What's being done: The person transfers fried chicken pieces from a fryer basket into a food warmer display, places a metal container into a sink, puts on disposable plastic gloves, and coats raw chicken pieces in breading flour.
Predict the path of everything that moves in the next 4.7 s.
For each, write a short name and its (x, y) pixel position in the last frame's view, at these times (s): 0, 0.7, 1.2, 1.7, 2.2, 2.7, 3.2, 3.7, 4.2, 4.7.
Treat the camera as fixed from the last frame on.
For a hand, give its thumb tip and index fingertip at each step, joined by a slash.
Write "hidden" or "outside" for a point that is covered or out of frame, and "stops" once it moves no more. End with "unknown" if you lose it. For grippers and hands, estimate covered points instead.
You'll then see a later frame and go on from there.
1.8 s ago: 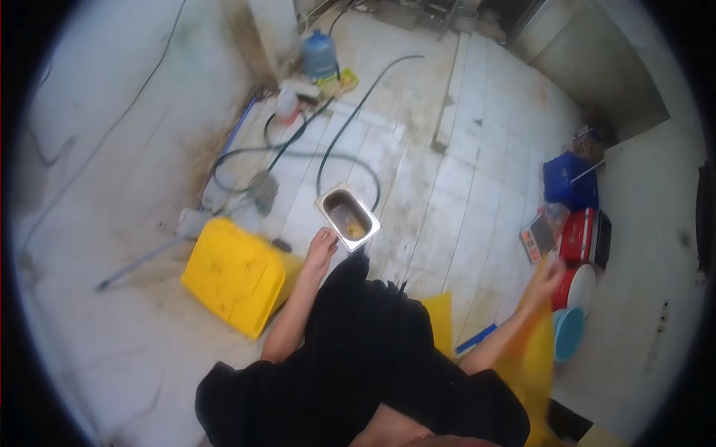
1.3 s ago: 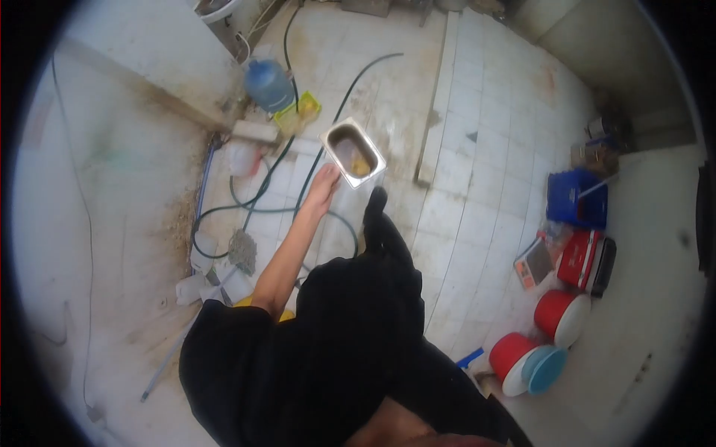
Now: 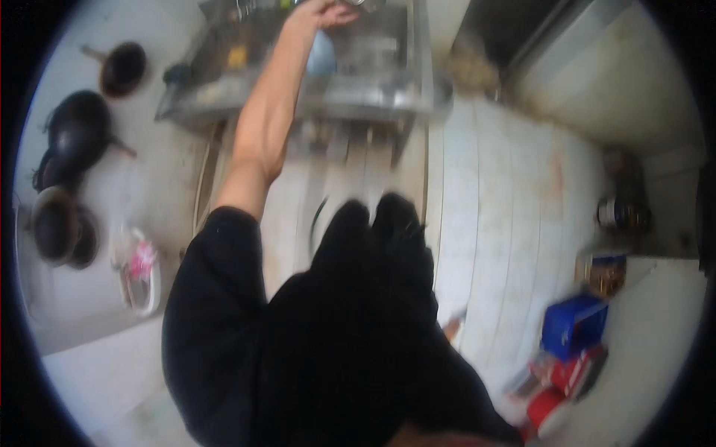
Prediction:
small steel food container: (364, 3) (351, 8) (339, 49) hidden hidden hidden hidden hidden hidden hidden
yellow plastic strip curtain: hidden (561, 273) (561, 273) (561, 273) (561, 273) (561, 273) (561, 273) outside outside outside
left hand: outside (350, 15)/(353, 16) (352, 52)/(352, 55) (420, 176)/(412, 179) (389, 301)/(386, 295) outside outside outside outside outside
right hand: (448, 306)/(452, 304) (427, 234)/(422, 241) (330, 256)/(339, 262) (299, 316)/(297, 313) (345, 411)/(344, 404) outside outside outside outside outside

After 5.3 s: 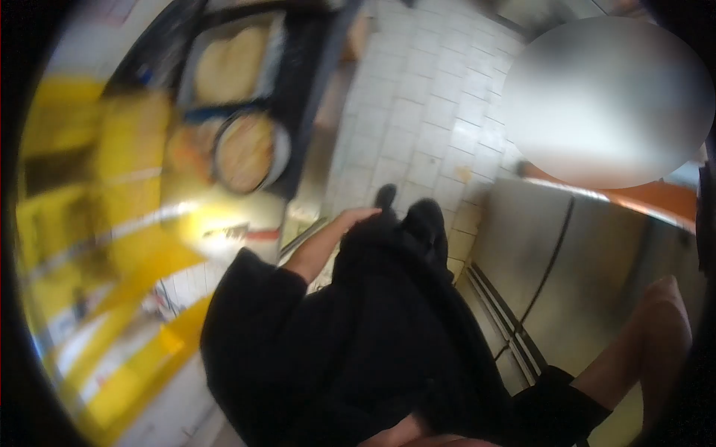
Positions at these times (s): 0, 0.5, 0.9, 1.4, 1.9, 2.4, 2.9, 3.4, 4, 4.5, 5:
blue and white glove packet: hidden hidden hidden (652, 229) (652, 236) (649, 237) (643, 247) (652, 249) (647, 252) stops
left hand: (383, 210)/(381, 221) (488, 101)/(483, 109) (556, 79)/(551, 83) (660, 183)/(656, 179) (653, 224)/(653, 223) (654, 233)/(652, 230) (669, 239)/(667, 238) (666, 239)/(664, 239) (681, 227)/(680, 227) (682, 224)/(681, 223) (682, 220)/(682, 217)

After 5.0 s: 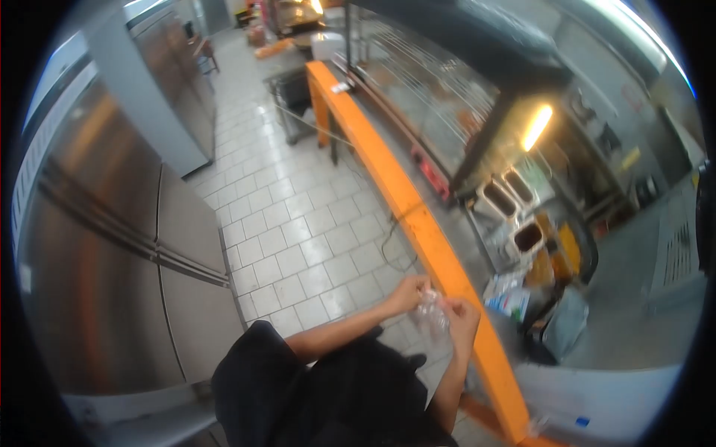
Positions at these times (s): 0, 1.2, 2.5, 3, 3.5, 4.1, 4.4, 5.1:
left hand: (435, 294)/(425, 296) (366, 286)/(362, 286) outside outside outside unknown
right hand: (441, 304)/(445, 302) (431, 274)/(430, 278) outside outside outside unknown

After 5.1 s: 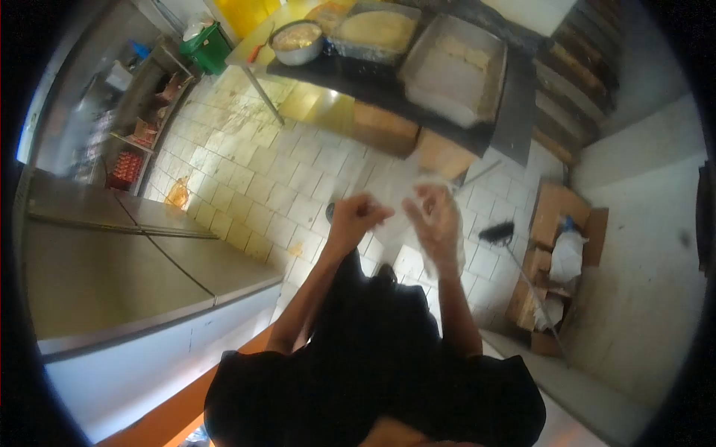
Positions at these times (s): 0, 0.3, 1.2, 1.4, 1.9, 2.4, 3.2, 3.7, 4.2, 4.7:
left hand: (385, 211)/(381, 215) (352, 138)/(335, 140) (330, 47)/(334, 44) (316, 2)/(323, 3) outside outside (277, 1)/outside outside (247, 9)/(253, 10) (284, 37)/(284, 39)
right hand: (399, 207)/(415, 189) (356, 131)/(357, 131) (315, 15)/(322, 17) outside outside outside outside (254, 15)/(253, 4) (266, 27)/(271, 23) (295, 32)/(306, 29)

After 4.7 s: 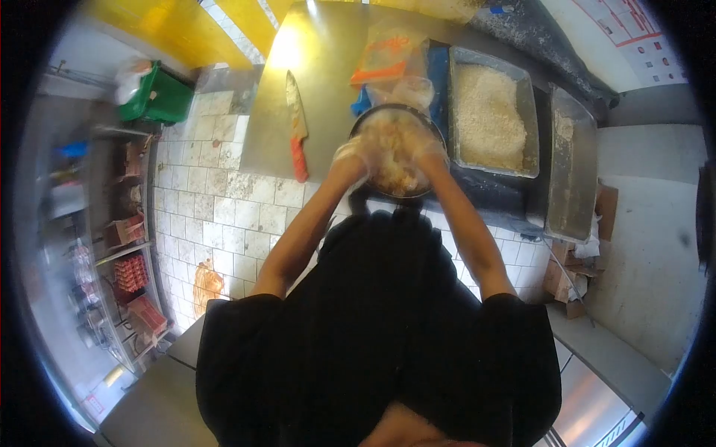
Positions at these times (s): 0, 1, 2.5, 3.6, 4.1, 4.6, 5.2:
raw chicken piece: (392, 148) (404, 155) (541, 167) (494, 141) (506, 140) (502, 134) (499, 135)
left hand: (382, 158)/(374, 154) (387, 141)/(391, 133) (400, 135)/(397, 125) (451, 125)/(441, 128) (382, 144)/(373, 140) (388, 155)/(377, 144) (390, 154)/(380, 146)
right hand: (399, 146)/(406, 129) (426, 154)/(427, 138) (539, 170)/(541, 144) (504, 151)/(517, 124) (504, 149)/(512, 119) (497, 149)/(506, 124) (502, 140)/(508, 117)

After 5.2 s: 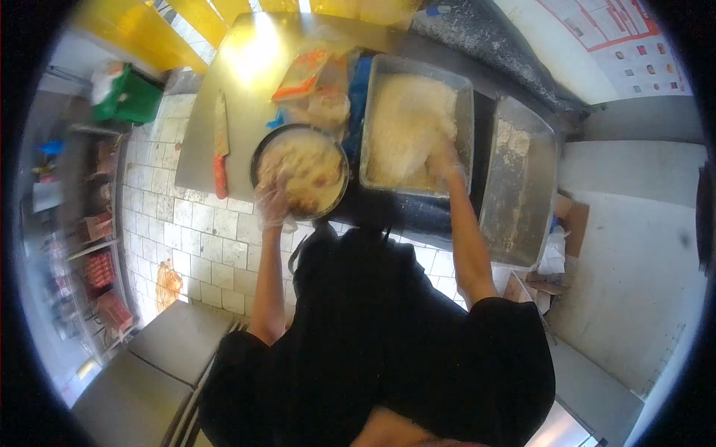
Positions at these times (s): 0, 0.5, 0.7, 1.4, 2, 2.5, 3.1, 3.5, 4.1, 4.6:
raw chicken piece: (427, 151) (418, 137) (418, 133) (418, 121) (420, 132) (421, 139) (423, 141) (424, 130) (427, 111) (430, 133)
left hand: (286, 177)/(279, 167) (286, 177)/(282, 170) (286, 175)/(283, 169) (272, 170)/(272, 165) (279, 169)/(277, 164) (279, 169)/(276, 160) (279, 168)/(274, 159) (280, 167)/(278, 160) (276, 168)/(273, 166) (278, 160)/(278, 155)
right hand: (429, 157)/(441, 131) (395, 136)/(424, 107) (371, 130)/(400, 100) (406, 125)/(421, 101) (430, 138)/(435, 111) (422, 160)/(434, 145) (423, 164)/(429, 142) (420, 115)/(447, 94) (416, 98)/(437, 91) (433, 125)/(440, 115)

